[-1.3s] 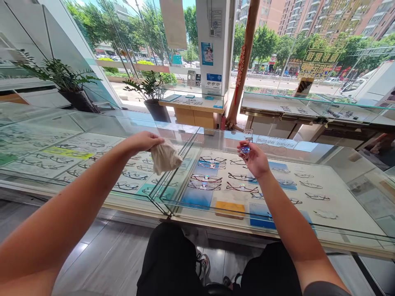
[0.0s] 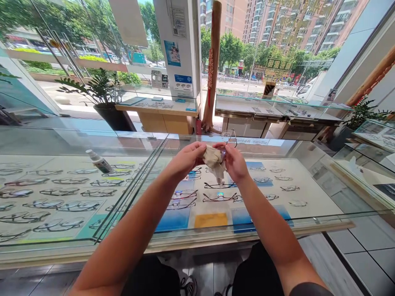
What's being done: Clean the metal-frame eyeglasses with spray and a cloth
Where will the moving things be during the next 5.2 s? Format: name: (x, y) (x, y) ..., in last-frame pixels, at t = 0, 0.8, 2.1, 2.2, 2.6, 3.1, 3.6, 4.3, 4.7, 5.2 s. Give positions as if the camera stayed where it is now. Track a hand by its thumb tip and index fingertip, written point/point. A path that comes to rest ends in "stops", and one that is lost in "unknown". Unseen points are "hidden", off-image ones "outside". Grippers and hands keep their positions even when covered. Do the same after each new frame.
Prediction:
metal-frame eyeglasses: (227, 147) (222, 148) (220, 149) (220, 150) (220, 153) (216, 155) (215, 155) (213, 158) (212, 159) (210, 158)
beige cleaning cloth: (214, 162) (212, 171) (213, 169) (213, 168) (209, 169) (211, 170) (209, 170) (202, 168) (200, 170) (203, 167)
left hand: (211, 145)/(205, 152) (218, 159)/(209, 158) (224, 160)/(222, 154) (224, 159)/(221, 154) (219, 153)/(220, 155) (218, 160)/(217, 165) (215, 150)/(213, 163) (206, 146)/(206, 157) (208, 148)/(208, 158) (209, 149)/(208, 155)
right hand: (225, 145)/(216, 146) (219, 148)/(211, 148) (219, 149)/(213, 148) (218, 149)/(213, 149) (215, 151)/(212, 152) (216, 150)/(215, 153) (214, 152)/(215, 154) (216, 152)/(215, 156) (214, 153)/(213, 158) (211, 156)/(211, 161)

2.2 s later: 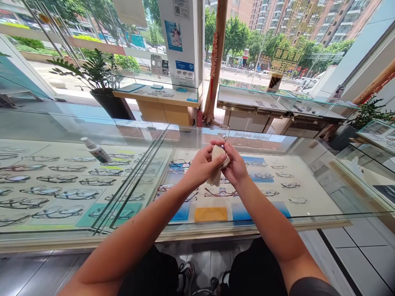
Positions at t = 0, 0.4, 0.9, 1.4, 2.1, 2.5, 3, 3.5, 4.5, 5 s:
metal-frame eyeglasses: (225, 144) (224, 147) (220, 150) (219, 150) (217, 153) (216, 153) (214, 152) (215, 151) (211, 150) (211, 149)
beige cleaning cloth: (217, 164) (212, 164) (215, 165) (212, 165) (205, 163) (203, 164) (206, 162) (210, 147) (205, 156) (206, 154)
left hand: (229, 155)/(226, 148) (224, 147)/(224, 150) (223, 155)/(221, 160) (220, 144)/(217, 158) (210, 139)/(209, 151) (213, 142)/(211, 152) (213, 143)/(211, 149) (217, 145)/(218, 141) (207, 136)/(211, 147) (217, 148)/(209, 145)
right hand: (223, 143)/(218, 143) (220, 146)/(216, 146) (221, 145)/(219, 147) (218, 147)/(219, 148) (221, 147)/(219, 150) (219, 148)/(217, 153) (215, 150)/(214, 155) (213, 153)/(212, 158) (214, 153)/(211, 164) (214, 154)/(212, 165)

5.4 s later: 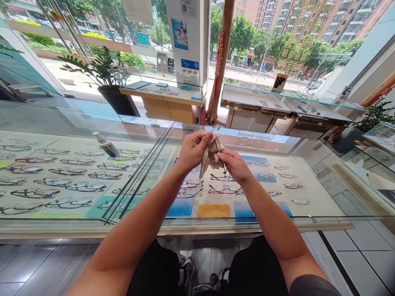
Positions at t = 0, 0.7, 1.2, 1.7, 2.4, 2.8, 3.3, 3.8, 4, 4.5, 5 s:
metal-frame eyeglasses: (217, 148) (217, 145) (216, 146) (218, 146) (234, 140) (236, 137) (233, 139) (234, 141) (232, 142) (224, 144) (220, 145)
beige cleaning cloth: (210, 155) (211, 150) (213, 155) (212, 159) (216, 154) (226, 165) (222, 160) (222, 158) (217, 155) (219, 148) (215, 153)
left hand: (216, 133)/(210, 146) (223, 144)/(213, 145) (213, 133)/(210, 146) (223, 142)/(215, 146) (217, 135)/(220, 142) (230, 148)/(227, 159) (232, 149)/(230, 151) (219, 136)/(219, 149) (213, 131)/(215, 143) (222, 140)/(225, 141) (224, 142)/(216, 146)
right hand: (217, 152)/(217, 164) (219, 151)/(217, 162) (220, 149)/(219, 160) (219, 150)/(218, 162) (238, 138)/(234, 149) (238, 138)/(233, 146) (231, 141)/(225, 148) (234, 140)/(230, 146) (233, 142)/(230, 150) (225, 147)/(222, 153) (218, 153)/(215, 158)

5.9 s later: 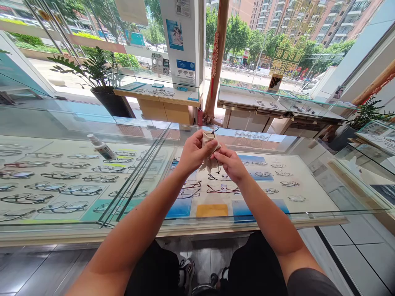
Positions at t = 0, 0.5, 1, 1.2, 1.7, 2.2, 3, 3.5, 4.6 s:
metal-frame eyeglasses: (214, 145) (225, 144) (222, 148) (216, 138) (211, 128) (222, 95) (221, 94) (219, 93) (224, 94)
beige cleaning cloth: (209, 150) (186, 146) (132, 170) (135, 182) (120, 173) stops
left hand: (219, 141)/(212, 142) (174, 114)/(176, 129) (138, 147)/(137, 149) (152, 156)/(153, 161) (216, 153)/(202, 111) (230, 112)/(211, 75) (209, 101)/(190, 78) (207, 98)/(190, 79) (209, 100)/(196, 84)
right hand: (215, 153)/(212, 159) (224, 147)/(223, 154) (224, 148)/(222, 153) (223, 147)/(223, 154) (225, 141)/(230, 150) (245, 96)/(239, 107) (233, 104)/(244, 91) (232, 100)/(247, 94) (236, 101)/(254, 93)

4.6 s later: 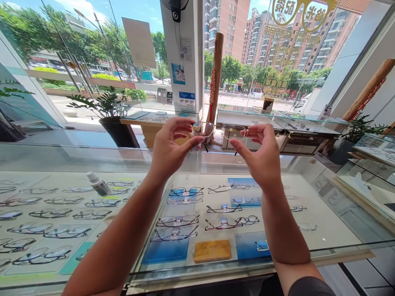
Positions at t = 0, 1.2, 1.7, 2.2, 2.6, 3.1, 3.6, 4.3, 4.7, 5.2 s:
right hand: (231, 139)/(248, 130) (233, 138)/(246, 130) (233, 138)/(245, 131) (236, 139)/(240, 131) stops

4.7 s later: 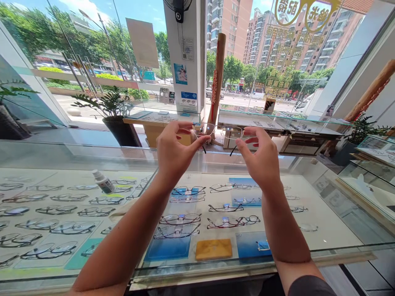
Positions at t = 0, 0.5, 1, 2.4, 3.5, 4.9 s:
metal-frame eyeglasses: (218, 132) (220, 132) (220, 132) (213, 127) (214, 132) (218, 149)
left hand: (210, 136)/(193, 127) (210, 137)/(196, 127) (210, 137)/(197, 128) (208, 137)/(182, 118) (207, 138)/(187, 118) (220, 161)/(211, 131)
right hand: (240, 140)/(242, 132) (238, 141)/(242, 133) (239, 141)/(243, 133) (236, 138)/(239, 126) (245, 133)/(242, 131) (225, 153)/(228, 156)

